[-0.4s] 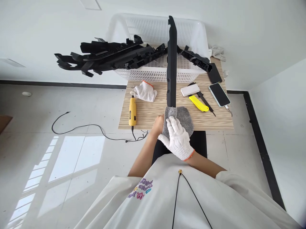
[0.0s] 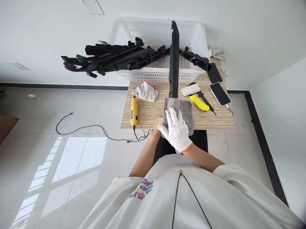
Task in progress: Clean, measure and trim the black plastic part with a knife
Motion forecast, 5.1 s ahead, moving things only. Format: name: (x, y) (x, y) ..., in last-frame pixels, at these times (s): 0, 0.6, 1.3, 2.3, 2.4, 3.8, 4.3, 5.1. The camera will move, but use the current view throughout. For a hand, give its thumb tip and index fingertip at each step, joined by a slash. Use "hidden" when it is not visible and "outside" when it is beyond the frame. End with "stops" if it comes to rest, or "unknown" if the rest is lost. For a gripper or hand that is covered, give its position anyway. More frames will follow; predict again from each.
grey cleaning cloth: (179, 112) (178, 107) (175, 111) (173, 119) (171, 119) (170, 118) (170, 120) (173, 107)
left hand: (167, 120)/(167, 125) (170, 124)/(167, 123) (172, 122)/(170, 121) (172, 123)/(171, 119) unknown
right hand: (159, 125)/(167, 109) (169, 113)/(171, 100) (171, 117)/(168, 102) (170, 120)/(166, 103) (169, 121)/(166, 103) (169, 119)/(163, 106) (168, 117)/(165, 108) (173, 101)/(169, 92)

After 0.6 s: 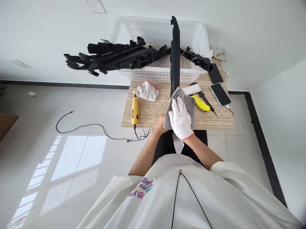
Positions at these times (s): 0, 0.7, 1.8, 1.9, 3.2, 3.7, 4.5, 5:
grey cleaning cloth: (179, 107) (176, 111) (174, 118) (172, 118) (171, 118) (171, 120) (174, 106) (171, 113)
right hand: (170, 112)/(172, 100) (172, 117)/(169, 102) (171, 120)/(167, 102) (170, 121)/(167, 103) (169, 119)/(164, 106) (169, 116)/(166, 108) (174, 101)/(170, 92) (173, 106)/(173, 94)

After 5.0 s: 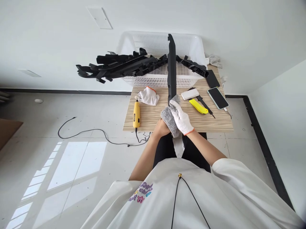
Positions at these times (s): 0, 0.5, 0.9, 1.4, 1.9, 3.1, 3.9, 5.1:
long black plastic part: (172, 79) (170, 78) (169, 76) (169, 80) (169, 84) (173, 86) (172, 76) (165, 79)
grey cleaning cloth: (170, 116) (170, 109) (168, 95) (165, 83) (163, 73) (170, 68) (163, 89) (168, 130)
left hand: (174, 127)/(173, 123) (175, 126)/(172, 120) (173, 125)/(171, 119) (173, 125)/(172, 118) (174, 124)/(172, 117) (175, 125)/(173, 118) (174, 126)/(172, 119) (171, 123)/(171, 116)
right hand: (172, 109)/(172, 98) (169, 102)/(174, 90) (167, 83)/(171, 71) (165, 67)/(171, 60) (161, 55)/(173, 49) (164, 52)/(170, 50) (163, 84)/(172, 68) (169, 128)/(171, 117)

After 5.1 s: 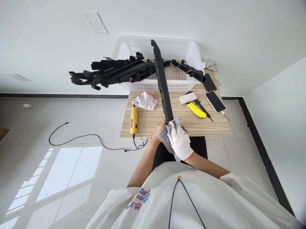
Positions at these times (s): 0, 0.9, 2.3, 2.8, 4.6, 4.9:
long black plastic part: (163, 84) (157, 81) (168, 79) (171, 79) stops
grey cleaning cloth: (167, 135) (160, 111) (165, 112) (166, 107) (166, 111) (167, 110)
left hand: (169, 128)/(170, 121) (173, 128)/(170, 121) (172, 131)/(168, 131) (172, 129)/(168, 125) (173, 130)/(170, 129) (173, 130)/(169, 128)
right hand: (168, 134)/(169, 122) (157, 100)/(162, 86) (167, 97)/(170, 80) (167, 89)/(173, 75) (167, 99)/(172, 85) (169, 99)/(173, 84)

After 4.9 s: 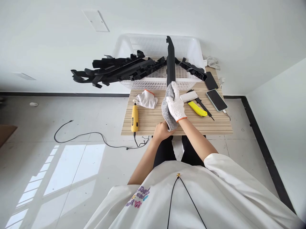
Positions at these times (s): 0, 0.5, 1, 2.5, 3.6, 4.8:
long black plastic part: (171, 78) (169, 77) (168, 77) (159, 80) (173, 75) (179, 77)
grey cleaning cloth: (168, 109) (166, 109) (165, 108) (167, 119) (173, 122) (173, 122)
left hand: (173, 128)/(170, 127) (174, 128)/(170, 126) (173, 128)/(170, 127) (169, 128)/(168, 124) (170, 126)/(170, 122) (171, 126)/(170, 120)
right hand: (169, 98)/(174, 82) (167, 95)/(168, 80) (166, 96)/(168, 80) (169, 125)/(161, 109) (172, 119)/(167, 110) (169, 119)/(168, 110)

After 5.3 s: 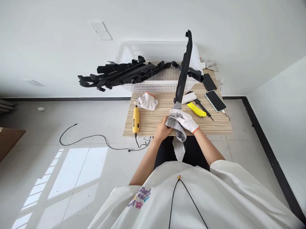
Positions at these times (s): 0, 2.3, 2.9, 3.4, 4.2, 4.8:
long black plastic part: (183, 79) (188, 80) (187, 80) (187, 80) (187, 81) (170, 80)
right hand: (174, 116)/(170, 111) (172, 119)/(170, 111) (172, 119)/(170, 111) (172, 119)/(170, 111) (174, 117)/(170, 113) (172, 113)/(175, 105)

